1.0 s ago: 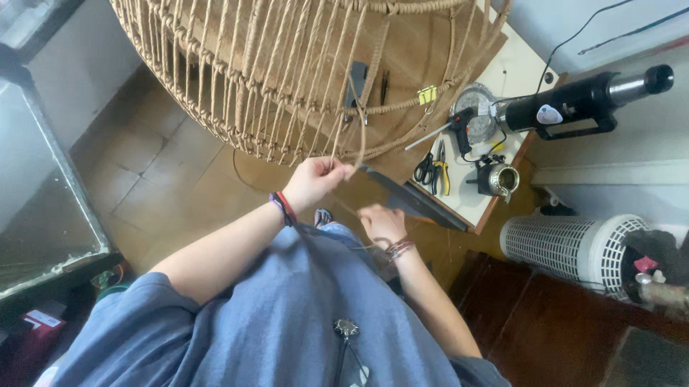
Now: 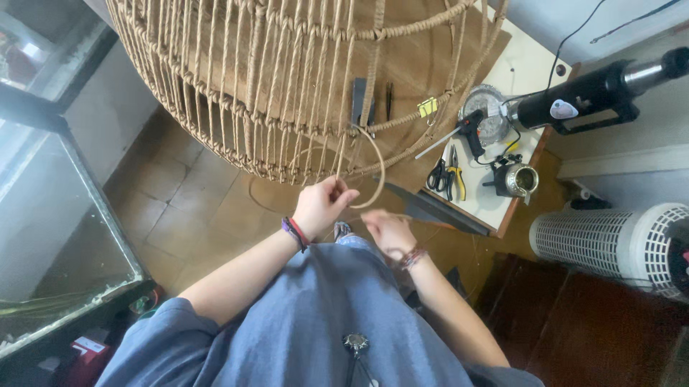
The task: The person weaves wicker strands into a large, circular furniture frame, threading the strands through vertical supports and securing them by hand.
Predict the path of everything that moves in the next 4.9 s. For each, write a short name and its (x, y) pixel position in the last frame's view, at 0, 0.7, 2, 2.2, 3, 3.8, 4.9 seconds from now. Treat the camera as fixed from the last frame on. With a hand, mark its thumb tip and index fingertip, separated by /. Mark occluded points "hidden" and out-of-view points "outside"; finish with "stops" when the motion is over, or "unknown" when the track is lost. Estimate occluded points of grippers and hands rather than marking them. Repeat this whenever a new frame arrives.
long tan wicker strand: (376, 197) (357, 194) (355, 199) (400, 198) (347, 210) (339, 73) (409, 95)
left hand: (355, 192)/(346, 194) (357, 187)/(360, 189) (358, 187)/(361, 190) (360, 204)/(349, 193) (326, 191)/(334, 165) (350, 119)/(347, 123) (399, 118)/(389, 118)
right hand: (375, 228)/(371, 225) (381, 228)/(375, 235) (366, 219)/(360, 221) (380, 211)/(368, 203) (376, 217)/(366, 209) (334, 32)/(321, 35) (385, 130)/(376, 125)

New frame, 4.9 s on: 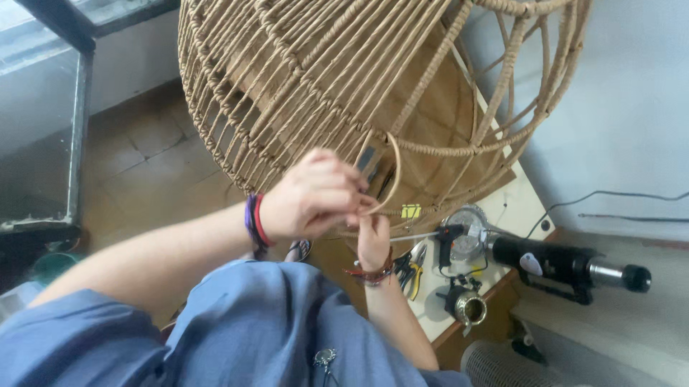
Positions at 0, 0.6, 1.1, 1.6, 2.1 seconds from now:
long tan wicker strand: (390, 193) (431, 207) (388, 230) (406, 233) (325, 237)
left hand: (361, 218)/(355, 212) (343, 263)/(334, 258) (335, 232)/(333, 217) (329, 235)/(331, 226) (333, 232)/(343, 235)
right hand: (361, 208)/(356, 198) (438, 222)/(418, 222) (378, 243)/(366, 221) (379, 259)/(358, 239) (336, 273)/(330, 270)

